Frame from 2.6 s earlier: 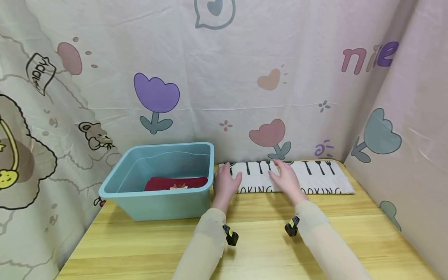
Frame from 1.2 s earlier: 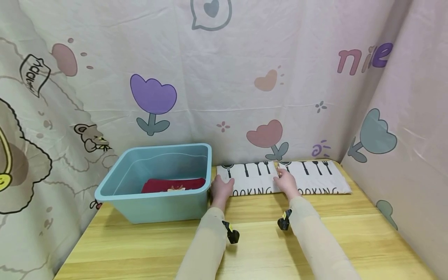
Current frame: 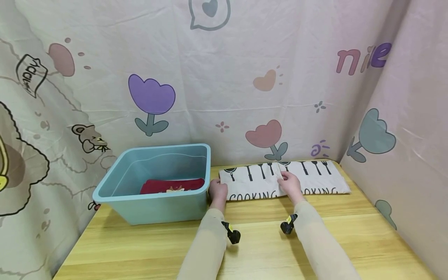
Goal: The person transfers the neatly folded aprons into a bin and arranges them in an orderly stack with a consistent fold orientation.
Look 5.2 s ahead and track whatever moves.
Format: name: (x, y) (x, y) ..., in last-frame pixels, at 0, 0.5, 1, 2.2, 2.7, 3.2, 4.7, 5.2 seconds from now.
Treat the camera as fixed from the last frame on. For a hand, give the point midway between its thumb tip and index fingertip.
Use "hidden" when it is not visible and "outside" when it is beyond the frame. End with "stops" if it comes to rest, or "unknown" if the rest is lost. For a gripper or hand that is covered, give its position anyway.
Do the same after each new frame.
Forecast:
folded white apron with utensil print: (251, 181) (254, 181) (259, 179) (269, 162) (262, 152) (241, 146) (182, 152) (168, 156)
left hand: (217, 184) (218, 185) (223, 183) (227, 164) (218, 152) (193, 147) (130, 152) (115, 155)
right hand: (277, 178) (280, 177) (286, 173) (303, 157) (298, 147) (277, 140) (220, 146) (206, 150)

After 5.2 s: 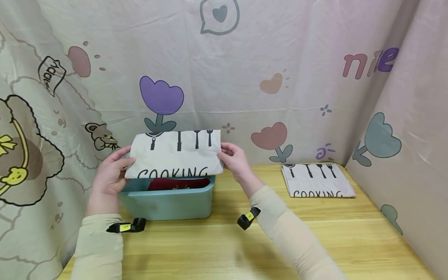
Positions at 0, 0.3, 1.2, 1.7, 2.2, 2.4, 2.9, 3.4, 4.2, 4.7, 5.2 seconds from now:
folded white apron with utensil print: (176, 154) (171, 155) (164, 164) (176, 183) stops
right hand: (212, 150) (207, 151) (201, 157) (212, 154) (227, 161) (233, 165) (242, 170) (258, 174) (290, 176) (305, 178) (312, 181)

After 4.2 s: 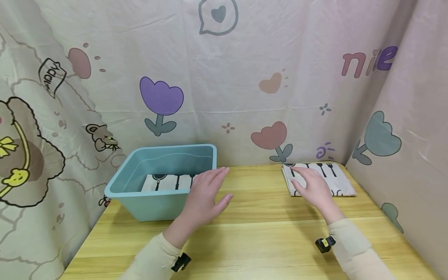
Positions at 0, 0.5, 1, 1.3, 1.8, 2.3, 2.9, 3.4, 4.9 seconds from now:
folded white apron with utensil print: (320, 178) (320, 178) (320, 178) (320, 178) (320, 178) (317, 180) (306, 184) (290, 189) (274, 194)
left hand: (226, 184) (242, 185) (251, 187) (255, 190) (262, 193) (265, 193) (260, 191) (252, 187) (233, 182)
right hand: (290, 175) (305, 177) (312, 180) (314, 181) (317, 188) (313, 191) (300, 198) (283, 204) (289, 186)

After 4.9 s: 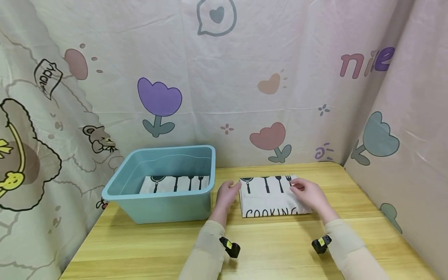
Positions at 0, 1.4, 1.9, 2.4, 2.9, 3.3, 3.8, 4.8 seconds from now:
left hand: (232, 183) (236, 189) (236, 190) (237, 192) (240, 197) (238, 193) (239, 194) (239, 183)
right hand: (288, 187) (302, 188) (301, 192) (301, 192) (300, 192) (300, 192) (300, 192) (304, 184)

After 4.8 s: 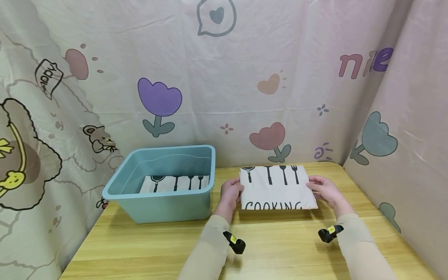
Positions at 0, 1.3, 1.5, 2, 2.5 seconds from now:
folded white apron with utensil print: (277, 187) (276, 161) (271, 158) (243, 151) (209, 154)
left hand: (239, 183) (232, 153) (226, 149) (196, 143) (163, 146)
right hand: (303, 184) (311, 157) (306, 152) (280, 143) (247, 146)

